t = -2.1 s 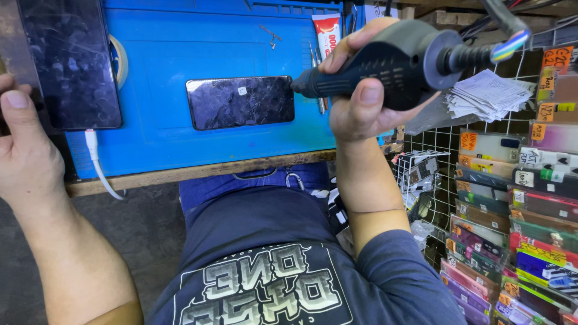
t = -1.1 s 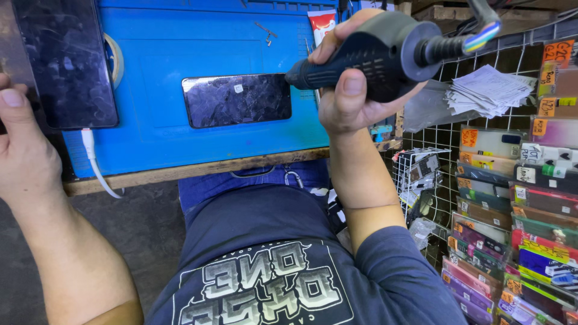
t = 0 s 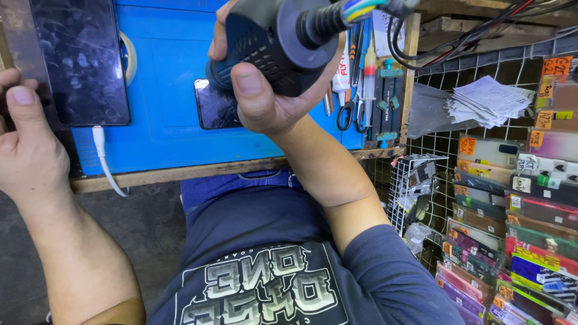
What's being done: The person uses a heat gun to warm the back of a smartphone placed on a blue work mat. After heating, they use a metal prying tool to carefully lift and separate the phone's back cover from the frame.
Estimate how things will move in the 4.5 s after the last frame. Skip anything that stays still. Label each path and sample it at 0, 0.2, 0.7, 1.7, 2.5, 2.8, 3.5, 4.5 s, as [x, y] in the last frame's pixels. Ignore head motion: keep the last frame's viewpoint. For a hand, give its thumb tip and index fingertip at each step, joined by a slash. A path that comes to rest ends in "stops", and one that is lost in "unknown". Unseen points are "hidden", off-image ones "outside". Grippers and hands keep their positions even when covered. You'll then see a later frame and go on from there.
black heat gun: [269, 42] [257, 42] [247, 51] [249, 115] [303, 118] [324, 121] [363, 121] [383, 74]
right hand: [235, 70]/[260, 1] [227, 68]/outside [209, 85]/[220, 12] [223, 157]/[254, 78] [272, 154]/[303, 88] [297, 150]/[310, 94] [335, 145]/[354, 89] [361, 98]/[389, 43]

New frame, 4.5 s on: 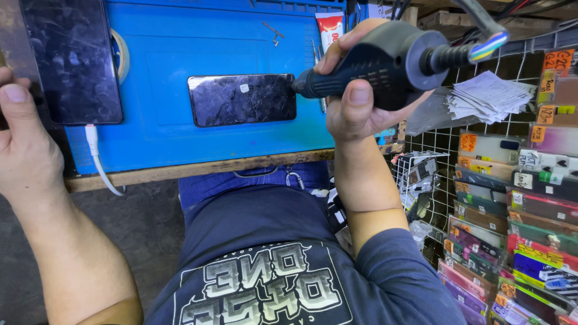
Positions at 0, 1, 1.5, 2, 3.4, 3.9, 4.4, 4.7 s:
black heat gun: [379, 66] [357, 42] [328, 38] [298, 33] [240, 36] [248, 82] [247, 103] [261, 103]
left hand: [11, 93]/[16, 78] [14, 94]/[17, 80] [16, 94]/[19, 81] [22, 95]/[21, 81] [32, 100]/[30, 84] [31, 94]/[30, 82] [30, 97]/[27, 80] [25, 97]/[25, 80]
right hand: [356, 91]/[386, 33] [333, 65]/[382, 1] [302, 63]/outside [270, 54]/outside [206, 71]/[209, 9] [203, 128]/[210, 57] [204, 145]/[203, 80] [220, 139]/[224, 82]

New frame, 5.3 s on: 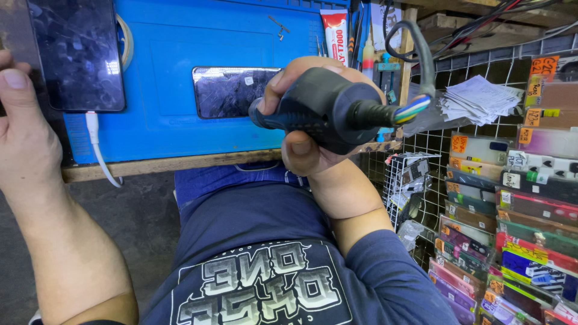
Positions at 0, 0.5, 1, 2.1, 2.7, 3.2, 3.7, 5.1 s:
black heat gun: [318, 108] [353, 113] [376, 109] [386, 47] [367, 42] [337, 38] [293, 27] [270, 79]
left hand: [13, 80]/[14, 64] [13, 77]/[19, 65] [12, 88]/[30, 80] [11, 80]/[14, 63] [12, 81]/[9, 58] [15, 77]/[18, 65] [29, 85]/[27, 68] [32, 76]/[29, 65]
right hand: [283, 137]/[288, 78] [327, 138]/[347, 78] [354, 131]/[388, 76] [368, 68]/[428, 18] [347, 62]/[400, 4] [316, 60]/outside [269, 53]/outside [235, 117]/[241, 52]

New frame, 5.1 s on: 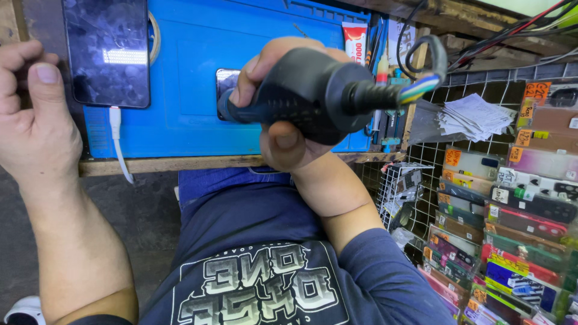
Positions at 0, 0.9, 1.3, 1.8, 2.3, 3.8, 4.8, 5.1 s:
black heat gun: [300, 93] [337, 123] [367, 126] [389, 127] [408, 95] [345, 53] [308, 34] [305, 38]
left hand: [48, 69]/[44, 57] [29, 74]/[30, 54] [24, 70]/[28, 53] [26, 67]/[28, 51] [23, 70]/[38, 60] [32, 74]/[33, 58] [55, 71]/[50, 60] [56, 74]/[50, 59]
right hand: [270, 127]/[271, 64] [312, 155]/[309, 96] [347, 154]/[363, 94] [368, 149]/[390, 94] [391, 115]/[411, 65] [323, 73]/[348, 15] [286, 55]/outside [282, 60]/outside

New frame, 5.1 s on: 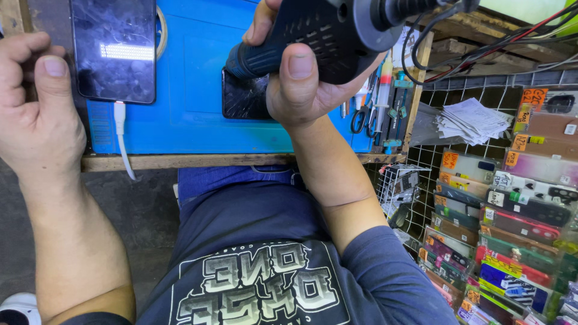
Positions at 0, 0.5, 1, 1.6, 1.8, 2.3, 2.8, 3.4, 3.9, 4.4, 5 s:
black heat gun: [316, 36] [308, 50] [300, 96] [304, 45] [307, 41] [332, 39] [369, 53] [405, 65] [425, 74] [422, 113] [395, 130]
left hand: [55, 66]/[49, 50] [54, 68]/[49, 51] [51, 66]/[48, 49] [49, 66]/[47, 50] [48, 68]/[46, 52] [45, 69]/[44, 57] [41, 61]/[38, 49] [31, 57]/[32, 38] [23, 63]/[40, 53] [20, 66]/[44, 66] [28, 64]/[31, 40]
right hand: [293, 57]/outside [286, 73]/[293, 7] [262, 134]/[266, 74] [278, 67]/[293, 2] [286, 61]/outside [312, 57]/outside [347, 73]/[382, 17] [389, 83]/[427, 35] [409, 89]/[488, 56] [407, 137]/[432, 77] [379, 160]/[404, 93]

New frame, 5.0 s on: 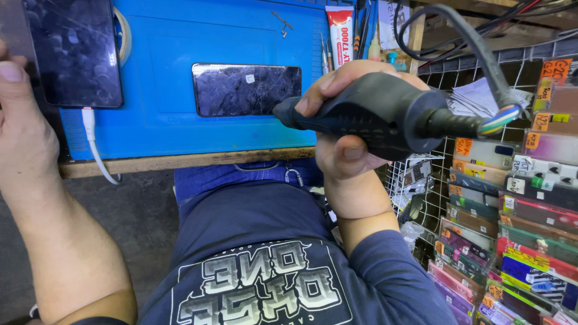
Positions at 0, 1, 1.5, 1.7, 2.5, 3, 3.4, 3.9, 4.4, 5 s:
black heat gun: [370, 113] [275, 97] [264, 70] [266, 51] [282, 33] [280, 70] [319, 35] [376, 45] [398, 53] [314, 40]
left hand: [10, 76]/[13, 52] [25, 77]/[21, 61] [29, 79]/[25, 61] [27, 79]/[25, 61] [30, 80]/[26, 62] [27, 78]/[25, 60] [25, 76]/[23, 61] [17, 75]/[20, 60] [14, 73]/[11, 54] [20, 74]/[19, 60]
right hand: [348, 146]/[382, 71] [241, 142]/[236, 72] [233, 112]/[242, 38] [243, 94]/[245, 19] [257, 63]/outside [249, 111]/[248, 39] [294, 66]/outside [354, 76]/[360, 8] [374, 84]/[391, 19] [288, 76]/[272, 2]

